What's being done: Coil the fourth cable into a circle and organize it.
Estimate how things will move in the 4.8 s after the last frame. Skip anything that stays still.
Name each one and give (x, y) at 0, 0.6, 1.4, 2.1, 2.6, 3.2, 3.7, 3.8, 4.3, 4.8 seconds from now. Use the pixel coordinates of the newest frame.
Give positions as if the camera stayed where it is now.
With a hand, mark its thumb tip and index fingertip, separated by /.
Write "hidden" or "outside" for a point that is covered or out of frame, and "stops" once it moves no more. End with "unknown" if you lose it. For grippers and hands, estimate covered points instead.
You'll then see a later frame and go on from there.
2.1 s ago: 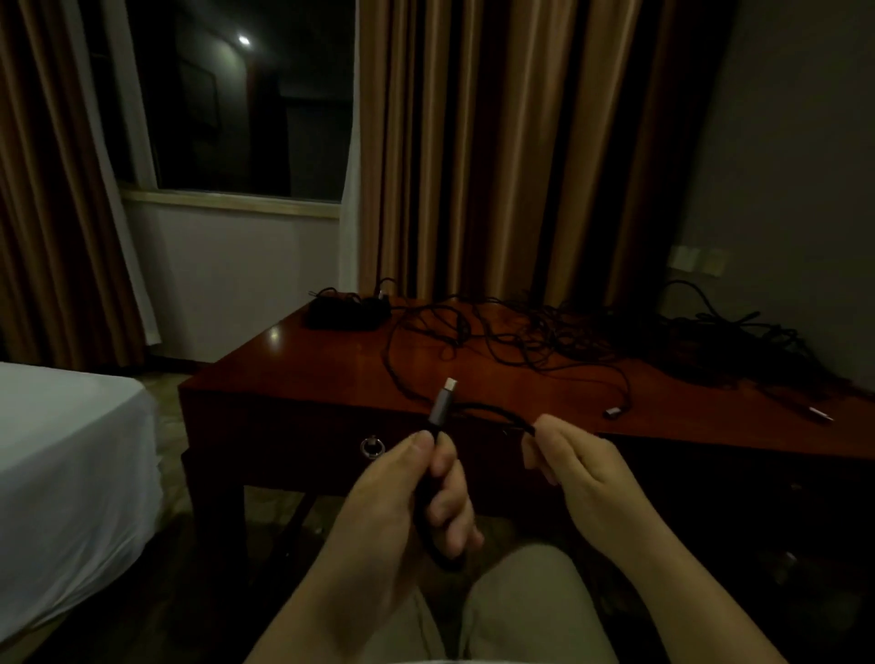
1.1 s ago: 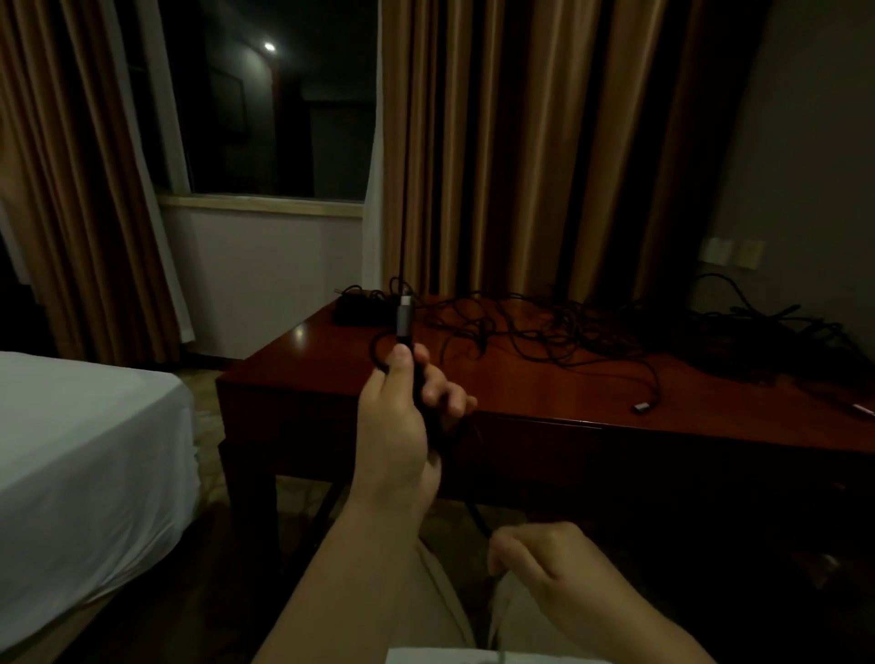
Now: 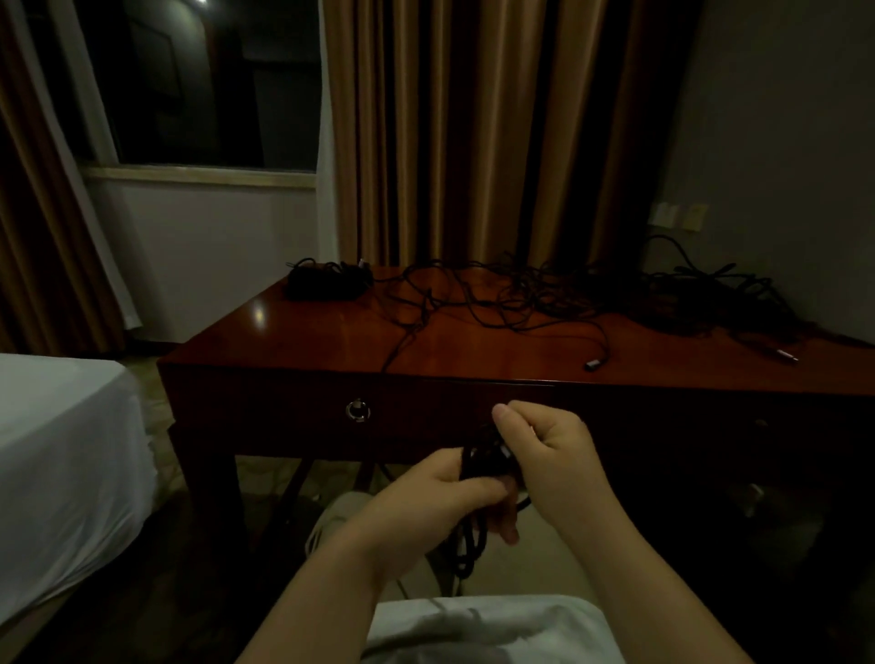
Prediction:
black cable with silver connectors: (479, 493) (441, 481) (460, 487) (457, 466) (450, 448) (435, 430) (431, 408) (444, 432) (487, 470) (458, 449)
left hand: (508, 473)/(527, 485) (440, 428)/(473, 457) (494, 405)/(478, 452) (486, 438)/(492, 438) (471, 423)/(491, 420) (449, 400)/(473, 406) (428, 399)/(421, 396) (448, 426)/(439, 426) (524, 486)/(518, 490) (487, 450)/(484, 469)
right hand: (493, 403)/(510, 458) (462, 471)/(453, 513) (487, 457)/(518, 481) (493, 407)/(492, 471) (504, 419)/(472, 465) (471, 441)/(452, 469) (467, 518)/(478, 530) (501, 470)/(519, 496) (526, 375)/(510, 407) (485, 440)/(481, 480)

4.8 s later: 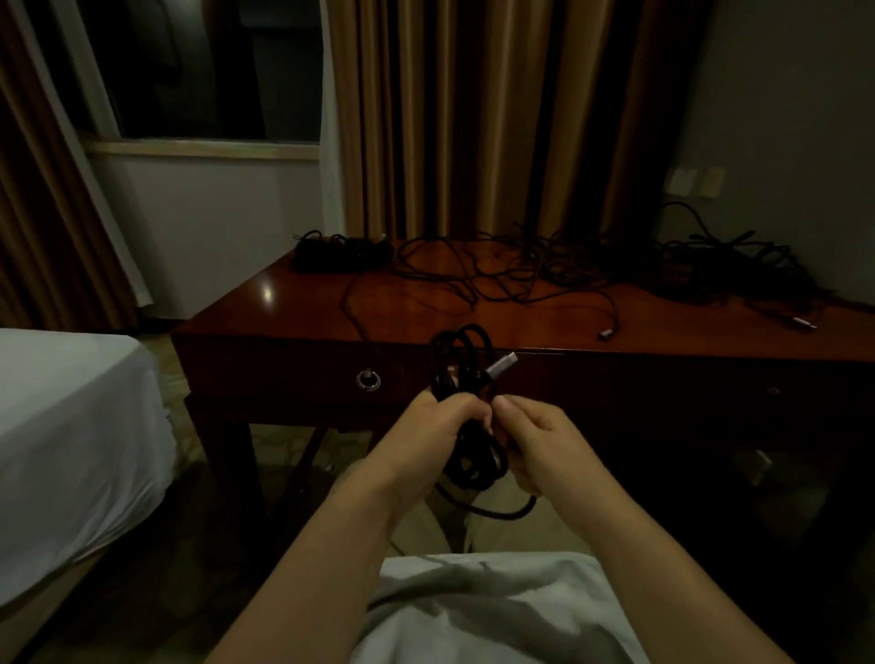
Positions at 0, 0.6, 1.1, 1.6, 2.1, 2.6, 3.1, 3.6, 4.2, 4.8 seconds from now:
black cable with silver connectors: (468, 411) (396, 328) (469, 419) (460, 418) (453, 427) (416, 391) (382, 303) (416, 291) (505, 413) (488, 406)
left hand: (497, 410)/(494, 428) (400, 290)/(420, 311) (510, 364)/(503, 408) (497, 424)/(506, 414) (481, 414)/(496, 412) (438, 358)/(451, 367) (392, 288)/(398, 298) (435, 277)/(415, 274) (524, 438)/(512, 413) (515, 417)/(512, 395)
right hand: (494, 402)/(490, 441) (473, 439)/(459, 488) (520, 374)/(526, 413) (546, 359)/(533, 406) (500, 393)/(484, 444) (482, 430)/(482, 466) (461, 448)/(461, 458) (452, 369)/(452, 364) (514, 332)/(514, 342) (539, 325)/(525, 340)

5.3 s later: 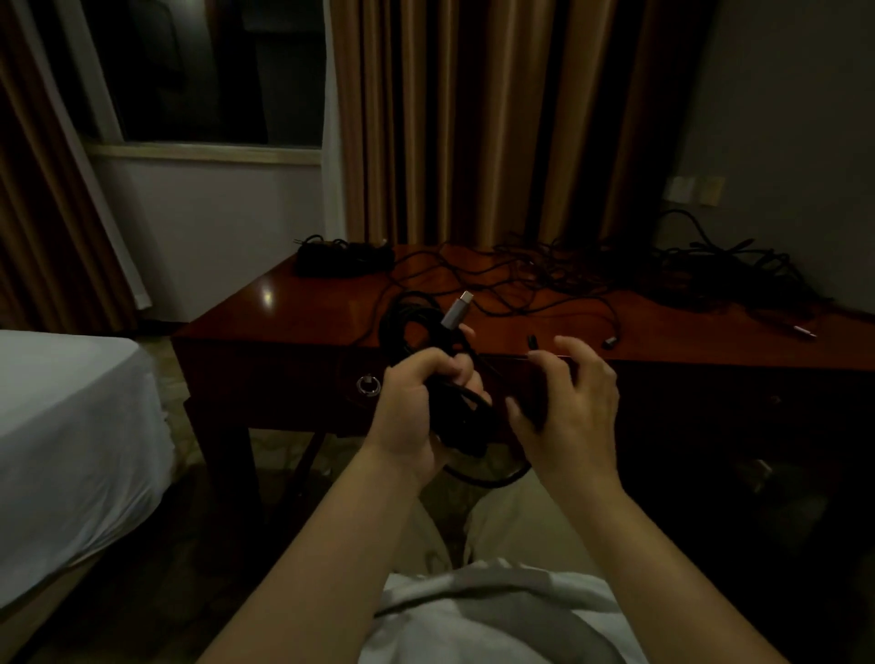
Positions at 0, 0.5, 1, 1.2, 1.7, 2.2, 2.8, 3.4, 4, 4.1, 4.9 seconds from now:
black cable with silver connectors: (437, 376) (396, 370) (461, 383) (447, 379) (451, 369) (377, 308) (382, 302) (354, 310) (341, 296) (333, 289) (437, 399)
left hand: (467, 364)/(476, 340) (426, 362)/(436, 348) (503, 378)/(507, 351) (475, 368)/(487, 345) (477, 337)/(491, 335) (393, 300)/(389, 285) (389, 312)/(406, 321) (375, 329)/(380, 322) (350, 292)/(354, 279) (346, 290)/(352, 292) (436, 418)/(433, 415)
right hand: (510, 401)/(532, 355) (572, 393)/(554, 387) (534, 382)/(501, 385) (501, 402)/(479, 430) (471, 433)/(457, 429) (472, 441)/(450, 447) (542, 413)/(536, 425) (546, 427)/(526, 425) (452, 424)/(441, 466) (445, 442)/(444, 465) (511, 456)/(508, 468)

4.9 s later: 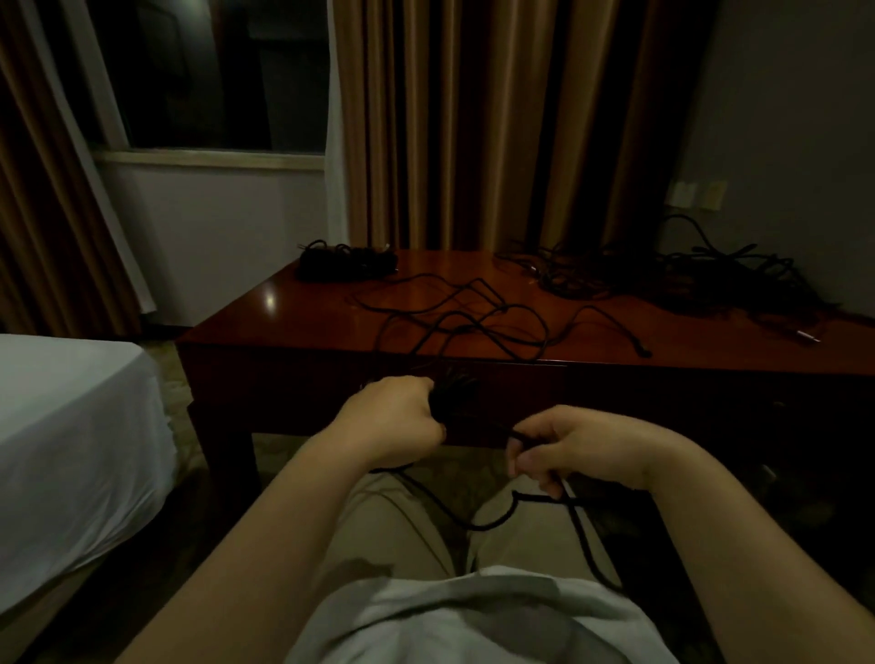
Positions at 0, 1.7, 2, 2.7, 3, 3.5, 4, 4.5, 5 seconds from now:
black cable with silver connectors: (440, 404) (495, 438) (444, 376) (430, 371) (451, 396) (464, 415) (420, 392) (446, 362) (479, 422)
left hand: (439, 423)/(437, 420) (530, 489)/(574, 462) (481, 375)/(486, 344) (452, 368)/(453, 352) (478, 388)/(473, 381) (484, 399)/(489, 381) (444, 384)/(459, 378) (438, 357)/(433, 347) (496, 456)/(487, 444)
right hand: (514, 461)/(511, 473) (554, 385)/(556, 383) (456, 466)/(430, 461) (491, 420)/(467, 424) (533, 371)/(526, 391) (528, 351)/(528, 397) (497, 433)/(493, 463) (468, 439)/(471, 447) (525, 395)/(513, 379)

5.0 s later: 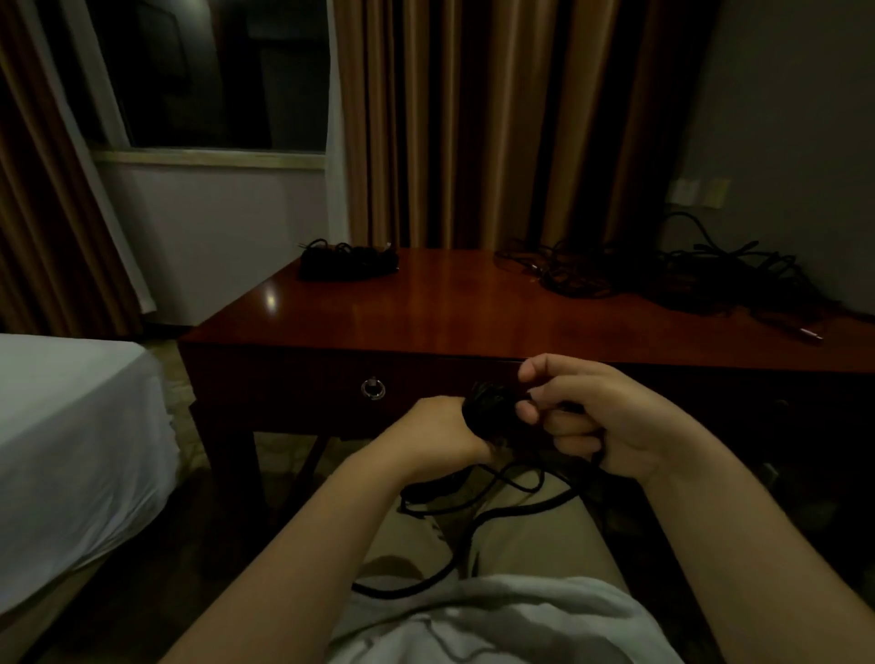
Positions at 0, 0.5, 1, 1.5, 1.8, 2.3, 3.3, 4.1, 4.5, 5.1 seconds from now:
black cable with silver connectors: (481, 422) (455, 422) (463, 402) (510, 419) (522, 450) (445, 381) (345, 306) (465, 388) (456, 382) (489, 373)
left hand: (498, 456)/(490, 443) (476, 444)/(472, 442) (486, 400)/(487, 394) (550, 450)/(556, 442) (551, 485)/(573, 457) (471, 374)/(490, 354) (372, 302)/(364, 299) (492, 388)/(462, 394) (459, 401)/(445, 389) (500, 396)/(497, 393)
right hand: (527, 395)/(516, 379) (629, 294)/(623, 323) (507, 390)/(471, 377) (496, 326)/(508, 377) (490, 332)/(515, 394) (506, 390)/(479, 415) (445, 408)/(474, 463) (498, 422)/(501, 442) (548, 402)/(516, 392) (568, 265)/(559, 292)

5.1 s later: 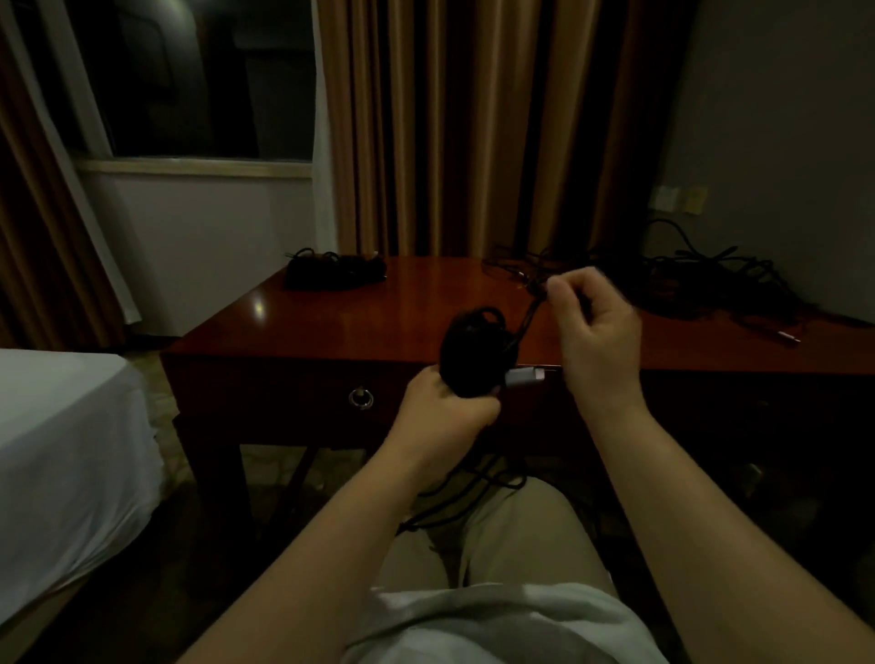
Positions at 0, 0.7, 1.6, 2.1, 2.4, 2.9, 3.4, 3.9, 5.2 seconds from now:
black cable with silver connectors: (474, 383) (452, 401) (457, 404) (453, 411) (463, 416) (361, 341) (451, 380) (487, 432) (435, 378)
left hand: (486, 406)/(483, 403) (478, 403)/(514, 374) (478, 414)/(477, 405) (480, 408)/(498, 382) (490, 422)/(509, 402) (385, 323)/(379, 321) (470, 379)/(462, 381) (506, 461)/(519, 443) (459, 368)/(474, 351)
right hand: (550, 275)/(541, 302) (538, 322)/(521, 368) (509, 345)/(513, 402) (515, 370)/(487, 399) (486, 378)/(498, 438) (435, 444)/(427, 493) (468, 376)/(487, 407) (477, 361)/(499, 389) (464, 415)/(452, 485)

